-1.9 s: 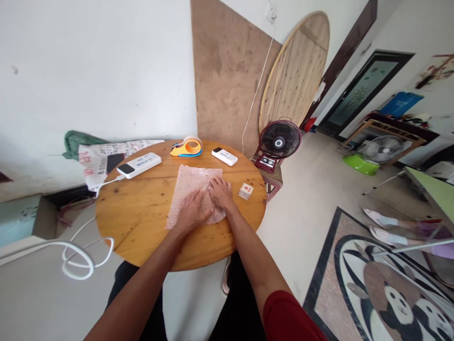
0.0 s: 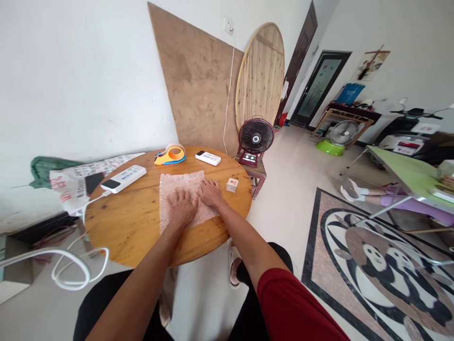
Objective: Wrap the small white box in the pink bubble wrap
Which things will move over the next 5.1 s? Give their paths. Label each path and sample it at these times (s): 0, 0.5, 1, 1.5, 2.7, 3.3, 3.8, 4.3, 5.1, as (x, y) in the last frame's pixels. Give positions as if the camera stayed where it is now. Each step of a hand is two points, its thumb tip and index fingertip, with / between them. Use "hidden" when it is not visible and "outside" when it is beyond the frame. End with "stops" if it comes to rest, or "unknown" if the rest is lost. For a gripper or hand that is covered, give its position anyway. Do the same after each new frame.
small white box: (232, 185) (232, 185) (232, 185) (232, 185) (232, 185) (230, 184) (199, 211) (200, 194) (191, 191)
left hand: (195, 200)/(189, 192) (197, 192)/(195, 185) (199, 194)/(195, 186) (197, 197)/(195, 189) (201, 206)/(199, 193) (204, 209)/(199, 196) (199, 207)/(199, 197) (204, 209)/(198, 192) (174, 198)/(179, 192)
right hand: (198, 190)/(199, 184) (198, 189)/(199, 185) (199, 190)/(200, 188) (183, 184)/(187, 184) (197, 186)/(195, 180) (227, 186)/(230, 176) (200, 216)/(201, 210) (196, 194)/(199, 194) (188, 195)/(189, 189)

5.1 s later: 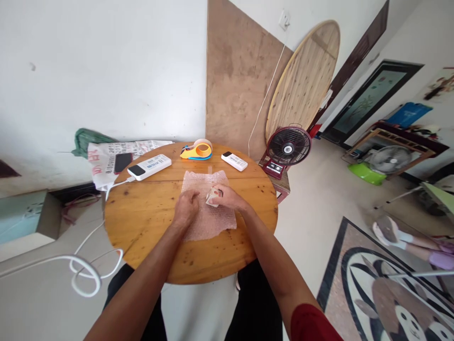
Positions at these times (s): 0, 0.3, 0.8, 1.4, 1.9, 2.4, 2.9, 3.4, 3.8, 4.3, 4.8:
pink bubble wrap sheet: (207, 205) (207, 203) (208, 206) (208, 206) (208, 206) (208, 206) (209, 206) (212, 193) (211, 192) stops
left hand: (194, 200)/(200, 194) (193, 201)/(200, 195) (193, 200)/(200, 195) (192, 200)/(199, 195) (192, 199)/(199, 194) (196, 206)/(201, 202) (203, 234)/(202, 241) (204, 195)/(202, 196) (204, 189)/(203, 191) (211, 191)/(208, 191) (209, 190)/(208, 193)
right hand: (211, 202)/(212, 194) (214, 208)/(212, 196) (212, 207)/(211, 192) (212, 207)/(211, 192) (212, 206)/(211, 193) (212, 207)/(210, 192) (212, 207)/(210, 194) (232, 187)/(219, 182) (222, 196)/(218, 193) stops

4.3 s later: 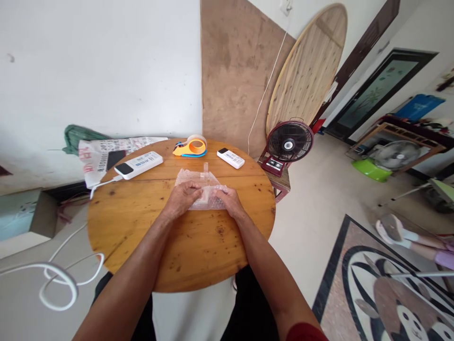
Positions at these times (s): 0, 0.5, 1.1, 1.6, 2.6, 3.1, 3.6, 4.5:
left hand: (202, 191)/(200, 190) (199, 190)/(199, 192) (198, 189)/(199, 191) (199, 190)/(201, 191) (182, 196)/(170, 199) (182, 197)/(176, 202) (194, 192)/(193, 194) unknown
right hand: (214, 191)/(213, 194) (214, 193)/(212, 191) (215, 194)/(217, 190) (201, 205)/(196, 197) (201, 203)/(196, 195) (201, 203)/(196, 198) (202, 204)/(195, 198) (216, 197)/(225, 179)

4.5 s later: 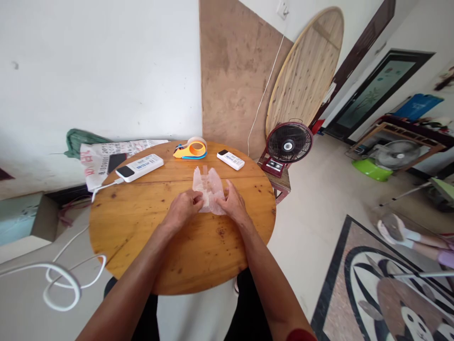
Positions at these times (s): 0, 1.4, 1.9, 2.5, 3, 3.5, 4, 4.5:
pink bubble wrap sheet: (208, 192) (198, 191) (200, 192) (202, 191) (204, 192) stops
right hand: (216, 199)/(225, 181) (204, 194)/(205, 195) (204, 198)/(203, 191) (207, 186)/(212, 186) (212, 181)/(212, 187) (209, 183)/(209, 189) (211, 191)/(208, 189) (212, 189)/(209, 190)

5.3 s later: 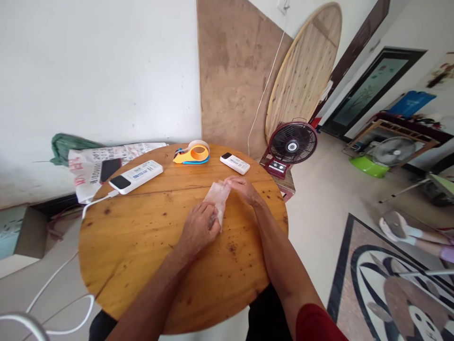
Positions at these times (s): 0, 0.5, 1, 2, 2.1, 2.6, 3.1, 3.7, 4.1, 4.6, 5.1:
pink bubble wrap sheet: (216, 203) (215, 203) (215, 203) (214, 204) (214, 203) (212, 205) (212, 212) (211, 202) stops
left hand: (212, 220)/(217, 216) (213, 220)/(217, 216) (212, 220)/(217, 216) (214, 219)/(218, 210) (214, 219)/(218, 211) (212, 216)/(211, 208) (213, 214)/(202, 194) (214, 215)/(214, 210) (213, 215)/(213, 209) (214, 217)/(215, 210) (212, 216)/(207, 198)
right hand: (228, 182)/(225, 188) (224, 184)/(221, 188) (220, 187)/(222, 190) (215, 188)/(215, 175) (215, 188)/(215, 174) (213, 193)/(211, 172) (214, 205)/(216, 182) (208, 185)/(210, 173) (224, 187)/(226, 188) (218, 203)/(219, 209) (217, 216)/(214, 219)

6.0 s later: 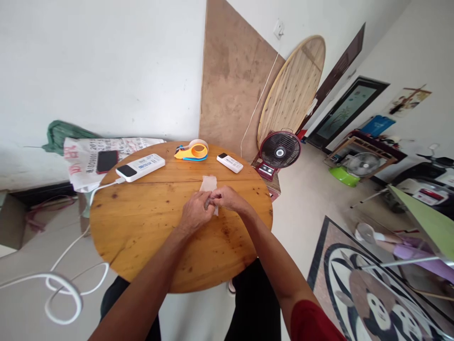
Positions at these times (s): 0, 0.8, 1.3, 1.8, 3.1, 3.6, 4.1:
pink bubble wrap sheet: (209, 194) (209, 194) (211, 195) (211, 203) (212, 214) (212, 208) (212, 209)
left hand: (210, 204)/(213, 195) (209, 205)/(215, 197) (208, 205)/(210, 196) (208, 205)/(207, 198) (209, 208)/(209, 208) (216, 209)/(215, 199) (217, 208)/(214, 202)
right hand: (213, 203)/(216, 207) (206, 187)/(207, 185) (212, 192)/(215, 192) (216, 202)/(211, 202) (218, 210)/(211, 207) (217, 199)/(211, 199) (215, 205)/(210, 201)

